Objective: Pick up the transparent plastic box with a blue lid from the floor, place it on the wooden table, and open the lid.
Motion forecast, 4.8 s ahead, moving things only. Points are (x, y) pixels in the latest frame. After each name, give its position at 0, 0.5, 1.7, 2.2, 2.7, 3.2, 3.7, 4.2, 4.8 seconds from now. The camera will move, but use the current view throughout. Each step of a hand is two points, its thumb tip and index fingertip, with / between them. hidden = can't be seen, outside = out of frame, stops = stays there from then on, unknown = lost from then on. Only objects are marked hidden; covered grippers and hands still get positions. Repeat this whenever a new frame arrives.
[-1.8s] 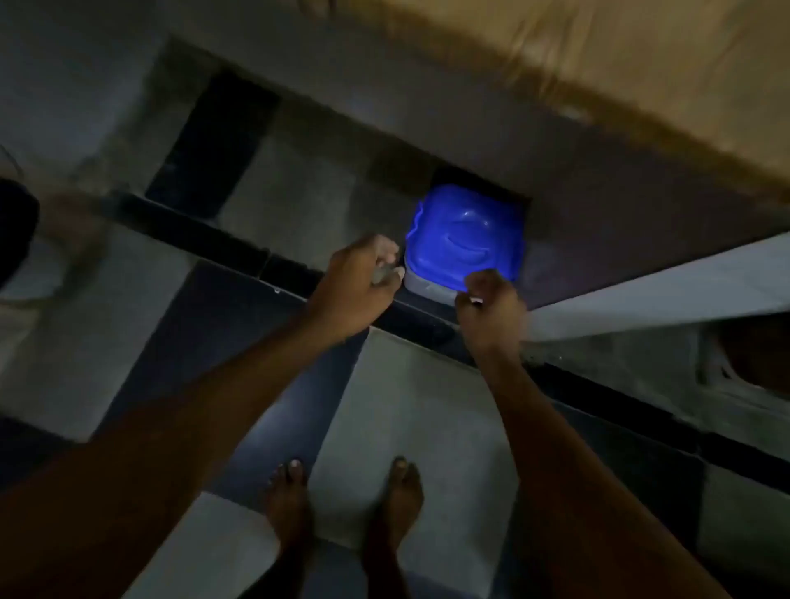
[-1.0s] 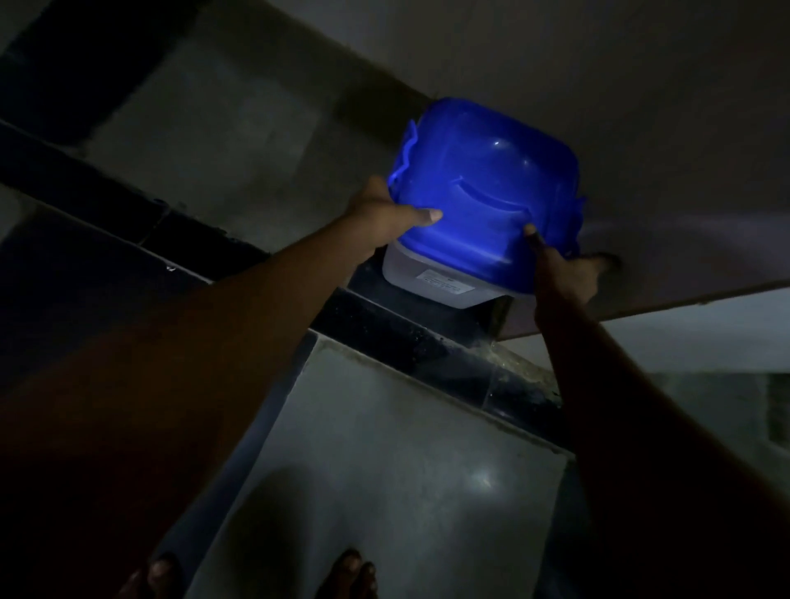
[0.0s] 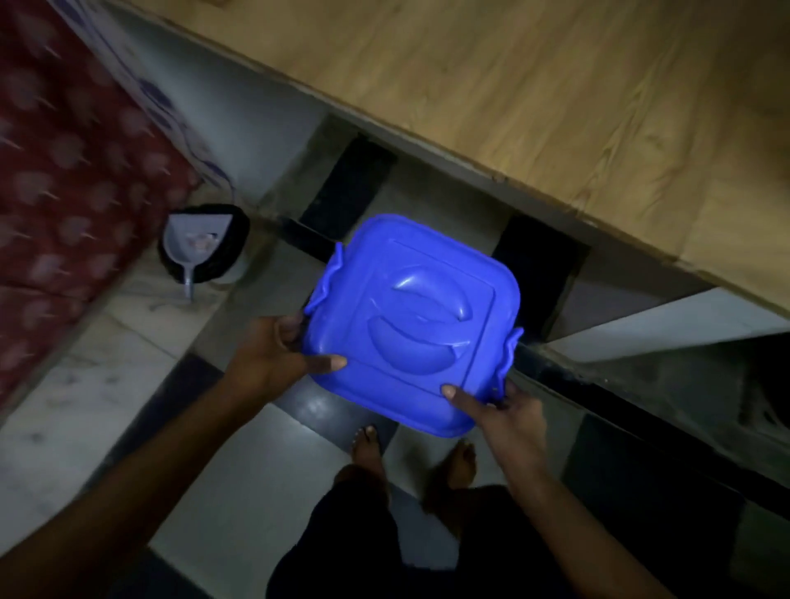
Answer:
transparent plastic box: (459, 313) (280, 321) outside outside outside outside outside outside outside
blue plastic lid: (413, 324) (315, 104) outside outside outside outside outside outside outside
left hand: (353, 369)/(331, 336) (174, 200)/(162, 198) outside outside outside outside outside outside outside
right hand: (448, 390)/(476, 393) (455, 225)/(489, 220) outside outside outside outside outside outside outside

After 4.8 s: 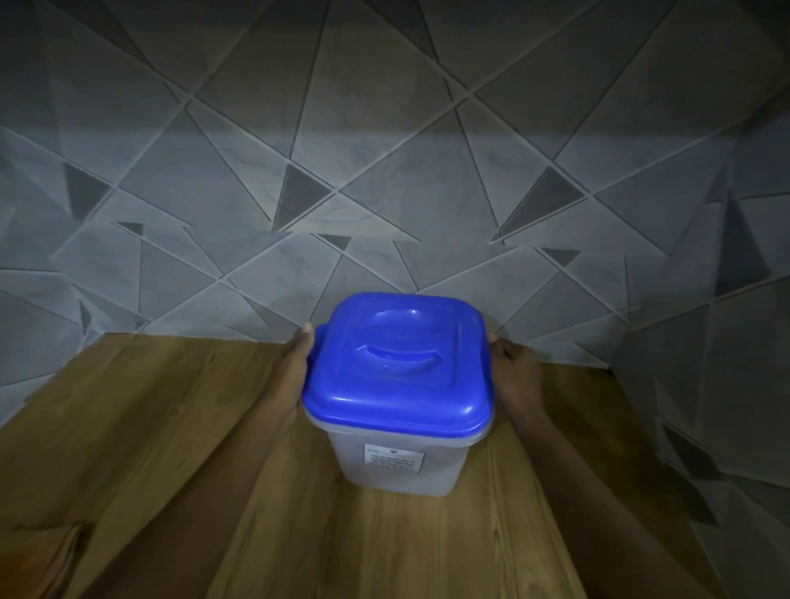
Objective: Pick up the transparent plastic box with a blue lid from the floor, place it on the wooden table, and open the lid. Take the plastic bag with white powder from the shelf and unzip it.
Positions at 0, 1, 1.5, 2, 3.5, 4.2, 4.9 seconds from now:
transparent plastic box: (396, 458) (425, 399) (425, 399) (425, 399) (425, 399) (425, 399) hidden
blue plastic lid: (399, 362) (513, 314) (620, 372) (585, 437) (647, 494) hidden hidden
left hand: (313, 327)/(340, 337) (408, 270)/(417, 273) (558, 375)/(537, 357) (563, 478)/(518, 433) (446, 377)/(449, 364) unknown
right hand: (494, 344)/(490, 368) (586, 326)/(583, 314) (653, 427)/(651, 418) (592, 470)/(583, 473) (524, 374)/(521, 375) outside outside

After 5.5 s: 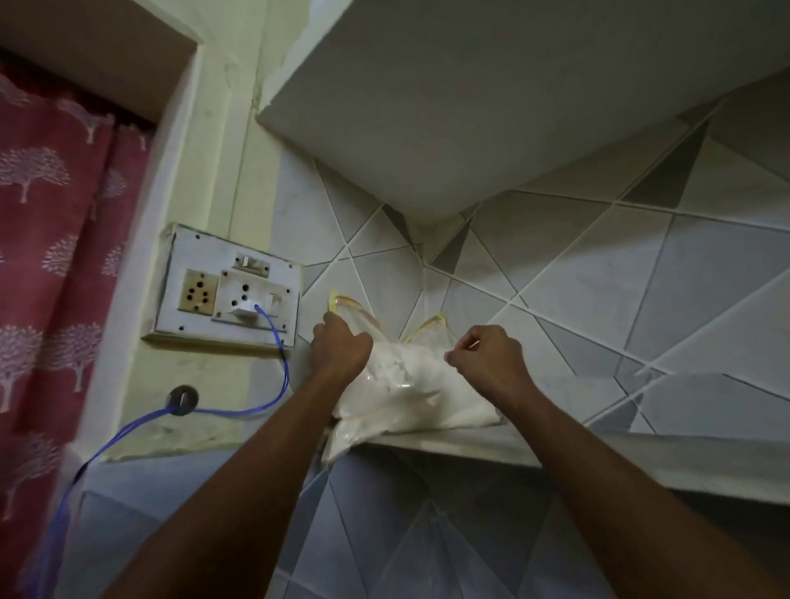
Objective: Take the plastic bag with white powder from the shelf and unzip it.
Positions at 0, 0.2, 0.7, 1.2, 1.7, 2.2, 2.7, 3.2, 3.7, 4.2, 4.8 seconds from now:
zip bag of white powder: (405, 389) (398, 385) (400, 390) (396, 392) (362, 398) (375, 391) (363, 385) (297, 382) outside hidden hidden
left hand: (367, 334)/(340, 323) (355, 322)/(329, 315) (366, 312)/(354, 308) (373, 276)/(369, 270) (319, 241)/(318, 256) (303, 244)/(302, 259) (279, 233)/(278, 247) (160, 167)/(158, 184) outside unknown
right hand: (453, 355)/(457, 358) (431, 343)/(436, 343) (435, 348)/(448, 341) (461, 319)/(459, 303) (433, 303)/(453, 295) (412, 300)/(418, 298) (430, 274)/(438, 262) (425, 237)/(420, 224) (438, 310)/(437, 292) outside outside

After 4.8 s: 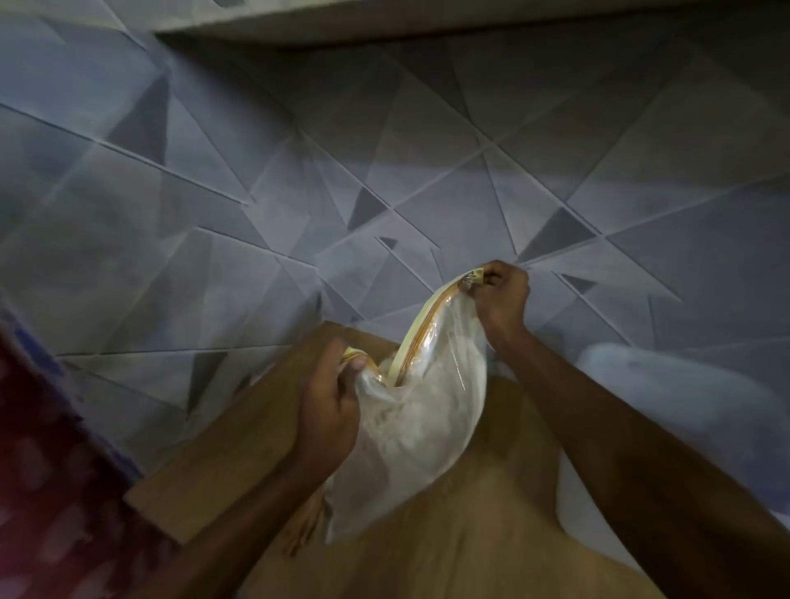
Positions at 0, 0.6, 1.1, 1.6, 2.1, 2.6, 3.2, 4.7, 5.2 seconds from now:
zip bag of white powder: (413, 420) (447, 404) (435, 402) (434, 403) (427, 405) (428, 394) (432, 388) (420, 397) (418, 400)
left hand: (357, 356)/(358, 374) (403, 366)/(403, 371) (370, 392)/(364, 394) (379, 392)/(371, 393) (429, 328)/(428, 324) (479, 300)/(474, 310) (475, 300)/(466, 309) (474, 325)/(460, 325) (459, 342)/(445, 349)
right hand: (463, 288)/(470, 278) (493, 320)/(492, 310) (491, 311)/(490, 307) (482, 315)/(480, 313) (478, 315)/(483, 306) (484, 315)/(493, 305) (486, 313)/(480, 306) (470, 348)/(459, 345) (466, 358)/(453, 355)

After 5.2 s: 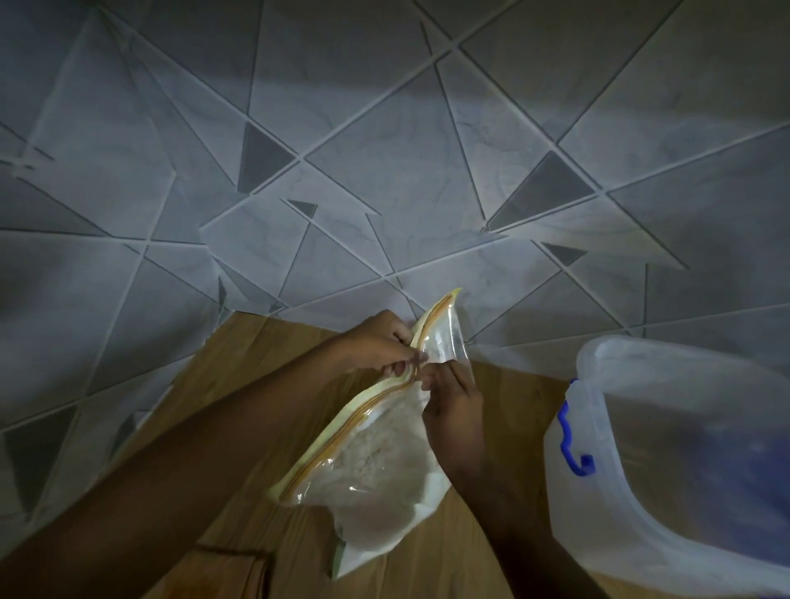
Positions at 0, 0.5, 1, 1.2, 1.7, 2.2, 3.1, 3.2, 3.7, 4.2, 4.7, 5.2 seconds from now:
left hand: (427, 357)/(408, 367) (391, 372)/(374, 391) (395, 378)/(382, 402) (403, 389)/(389, 397) (361, 370)/(342, 383) (330, 375)/(307, 393) (316, 467)/(299, 464) (315, 471)/(309, 425) (333, 455)/(323, 449) (317, 480)/(302, 491) (307, 472)/(295, 482) (296, 422)/(295, 435)
right hand: (443, 388)/(422, 382) (419, 407)/(397, 404) (418, 416)/(396, 413) (414, 412)/(396, 410) (367, 422)/(347, 423) (314, 465)/(298, 460) (355, 360)/(318, 329) (355, 361)/(339, 344) (390, 395)/(346, 393) (403, 410)/(393, 389) (401, 387)/(395, 378) (416, 369)/(414, 355)

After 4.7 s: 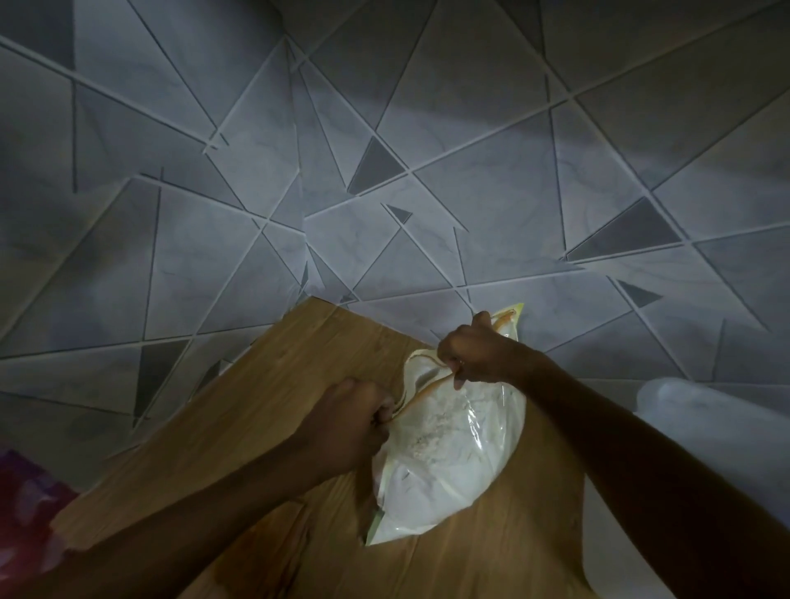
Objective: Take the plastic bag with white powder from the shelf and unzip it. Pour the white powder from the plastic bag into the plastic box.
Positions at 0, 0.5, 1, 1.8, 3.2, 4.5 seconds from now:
zip bag of white powder: (447, 438) (439, 430) (445, 411) (437, 409) (432, 407) (473, 328)
left hand: (380, 427)/(371, 431) (376, 385)/(376, 394) (364, 340)/(371, 343) (349, 364)/(365, 350) (368, 386)/(368, 389) (317, 216)/(343, 230)
right hand: (462, 383)/(461, 372) (479, 370)/(480, 356) (474, 374)/(465, 325) (424, 380)/(418, 343) (455, 362)/(441, 354) (595, 230)/(577, 217)

